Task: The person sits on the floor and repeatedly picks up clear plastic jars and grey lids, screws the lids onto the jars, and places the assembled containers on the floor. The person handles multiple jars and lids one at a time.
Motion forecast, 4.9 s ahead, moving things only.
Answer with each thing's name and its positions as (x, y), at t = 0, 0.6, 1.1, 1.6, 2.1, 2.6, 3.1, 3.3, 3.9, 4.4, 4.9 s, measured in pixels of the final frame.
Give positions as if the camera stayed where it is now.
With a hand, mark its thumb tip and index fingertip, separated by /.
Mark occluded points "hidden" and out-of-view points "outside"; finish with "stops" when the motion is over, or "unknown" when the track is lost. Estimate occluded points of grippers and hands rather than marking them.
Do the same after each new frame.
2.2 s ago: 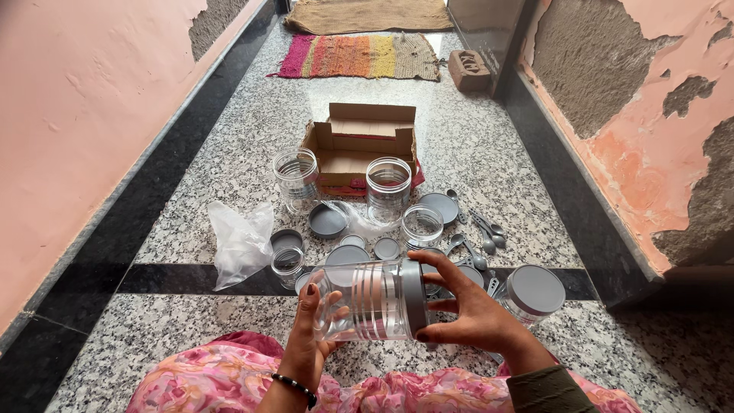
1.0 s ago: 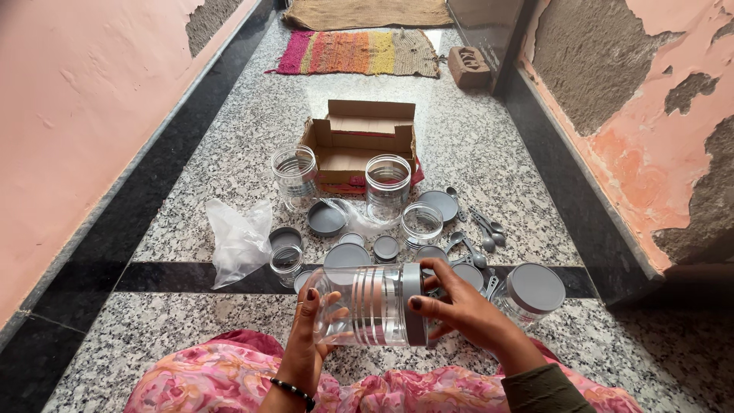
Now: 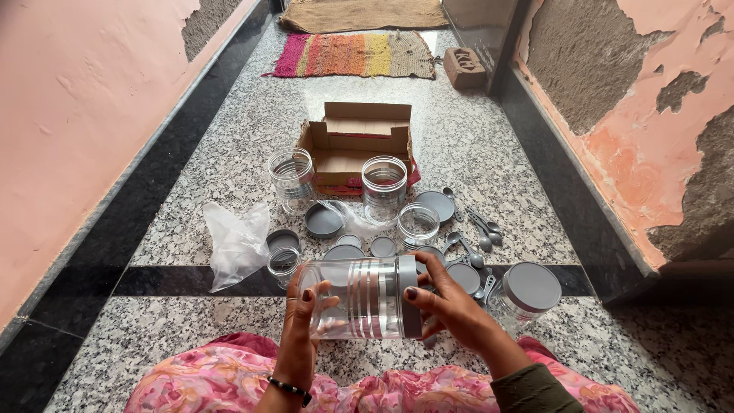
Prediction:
large clear striped jar: (353, 298) (379, 287) (386, 317) (395, 304) (404, 297) (410, 298) (410, 298) (410, 298) (410, 298) hidden hidden
large grey lid: (408, 296) (432, 280) (399, 298) (405, 285) (418, 279) (423, 275) stops
small clear striped jar: (283, 267) (283, 267) (283, 267) (283, 267) (283, 267) (283, 267) (282, 271) (273, 273) (339, 308) (359, 306) (355, 293)
small grey lid: hidden hidden (328, 318) (328, 318) (328, 318) (328, 318) (326, 315) (332, 319) (367, 301) (386, 301) (395, 288)
left hand: (307, 291)/(303, 265) (330, 289)/(325, 272) (328, 332)/(315, 313) (348, 344)/(331, 320) (326, 328)/(320, 315) (277, 297)/(267, 279) (278, 283)/(272, 276) (270, 277)/(263, 277) (345, 325)/(324, 286) (375, 330)/(362, 287) (356, 305)/(321, 262)
right hand: (411, 290)/(414, 256) (428, 283)/(437, 240) (393, 329)/(399, 264) (395, 318)/(399, 262) (392, 307)/(409, 255) (327, 332)/(325, 311) (321, 335)/(323, 312) (327, 335)/(335, 298) (363, 322)/(362, 271) (371, 322)/(378, 277) (380, 310)/(385, 270)

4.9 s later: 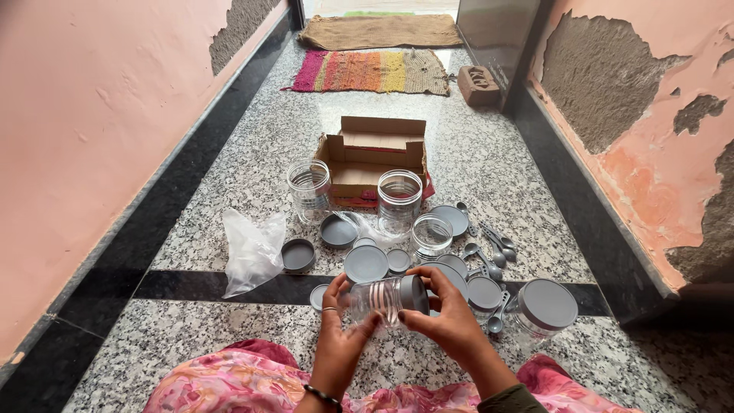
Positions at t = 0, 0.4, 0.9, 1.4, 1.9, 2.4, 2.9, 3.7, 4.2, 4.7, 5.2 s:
small clear striped jar: (374, 301) (369, 310) (367, 314) (368, 313) (367, 315) (367, 318) (367, 320) (366, 324) stops
small grey lid: (414, 296) (403, 306) (400, 310) (400, 309) (398, 311) (399, 312) (398, 314) (395, 318) stops
left hand: (378, 310)/(343, 268) (350, 295)/(353, 281) (345, 297)/(350, 286) (342, 295)/(350, 287) (340, 296)/(352, 289) (344, 300)/(352, 292) (343, 302)/(352, 294) (341, 304)/(352, 297) stops
right hand: (401, 317)/(406, 278) (391, 329)/(394, 281) (390, 345)/(384, 279) (393, 345)/(387, 283) (390, 347)/(383, 283) (392, 325)/(396, 279) (399, 317)/(399, 281) (397, 325)/(398, 296) (397, 327)/(400, 300) (398, 326)/(399, 297) (400, 332)/(396, 290)

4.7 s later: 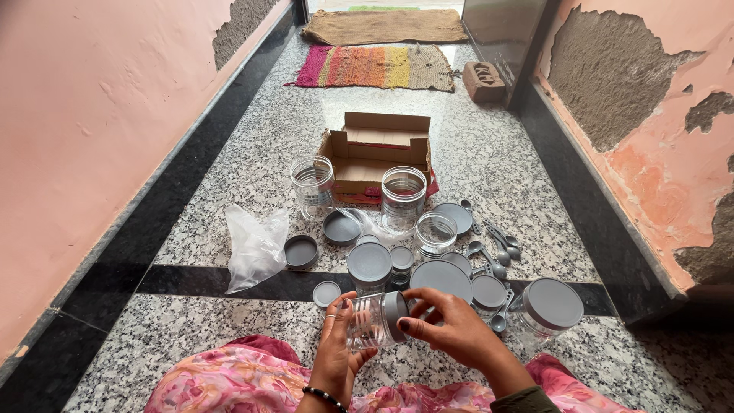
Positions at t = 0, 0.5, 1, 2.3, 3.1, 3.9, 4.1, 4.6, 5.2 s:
right hand: (400, 323)/(402, 294) (402, 329)/(399, 286) (398, 334)/(394, 281) (391, 335)/(389, 294) (390, 327)/(393, 298) (392, 329)/(392, 299) (391, 317)/(397, 309) (387, 316)/(395, 307) (386, 327)/(392, 295)

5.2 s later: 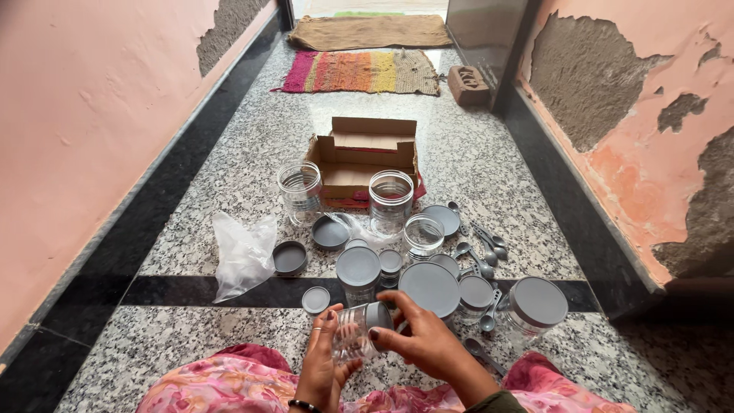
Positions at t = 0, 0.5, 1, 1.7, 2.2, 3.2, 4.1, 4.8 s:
small grey lid: (380, 326) (380, 327) (371, 326) (363, 316) (362, 311) (362, 311) (362, 311) hidden
left hand: (329, 313)/(340, 306) (330, 309)/(342, 306) (305, 313)/(300, 304) (323, 303)/(306, 280) (321, 282)/(317, 282) (237, 299)/(221, 288) (283, 286)/(282, 290) (266, 284)/(258, 276)
right hand: (375, 333)/(381, 300) (376, 327)/(383, 304) (376, 349)/(374, 301) (380, 345)/(369, 300) (370, 342)/(369, 300) (368, 334)/(368, 298) (319, 322)/(319, 300) (308, 268)/(309, 259)

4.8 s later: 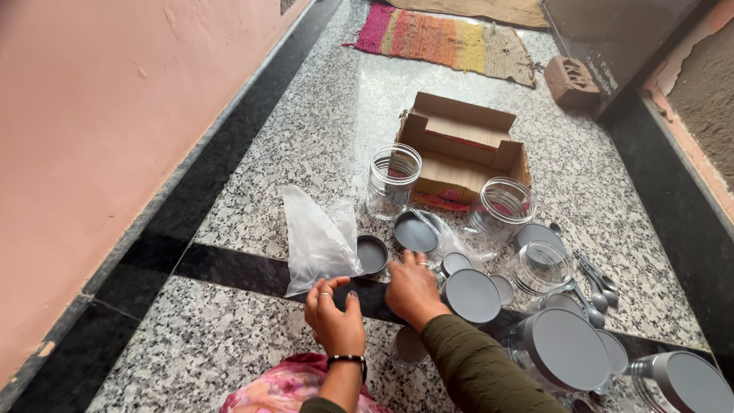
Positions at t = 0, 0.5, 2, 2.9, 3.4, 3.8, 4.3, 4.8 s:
large clear striped jar: (392, 182) (392, 182) (444, 295) (436, 346) (441, 356) stops
large grey lid: (415, 233) (412, 235) (511, 361) (537, 348) (550, 375) (572, 394) (578, 403) (555, 393)
left hand: (352, 295)/(344, 284) (359, 296)/(352, 286) (408, 320)/(406, 300) (436, 370)/(419, 339) (441, 367)/(425, 342) (442, 367)/(426, 341) (444, 365)/(424, 343) (450, 366)/(426, 339)
right hand: (396, 283)/(396, 271) (397, 263)/(401, 258) (565, 374)/(551, 337) (587, 364)/(566, 330) (622, 404)/(559, 336) outside/(583, 329) outside/(587, 340) outside/(566, 340)

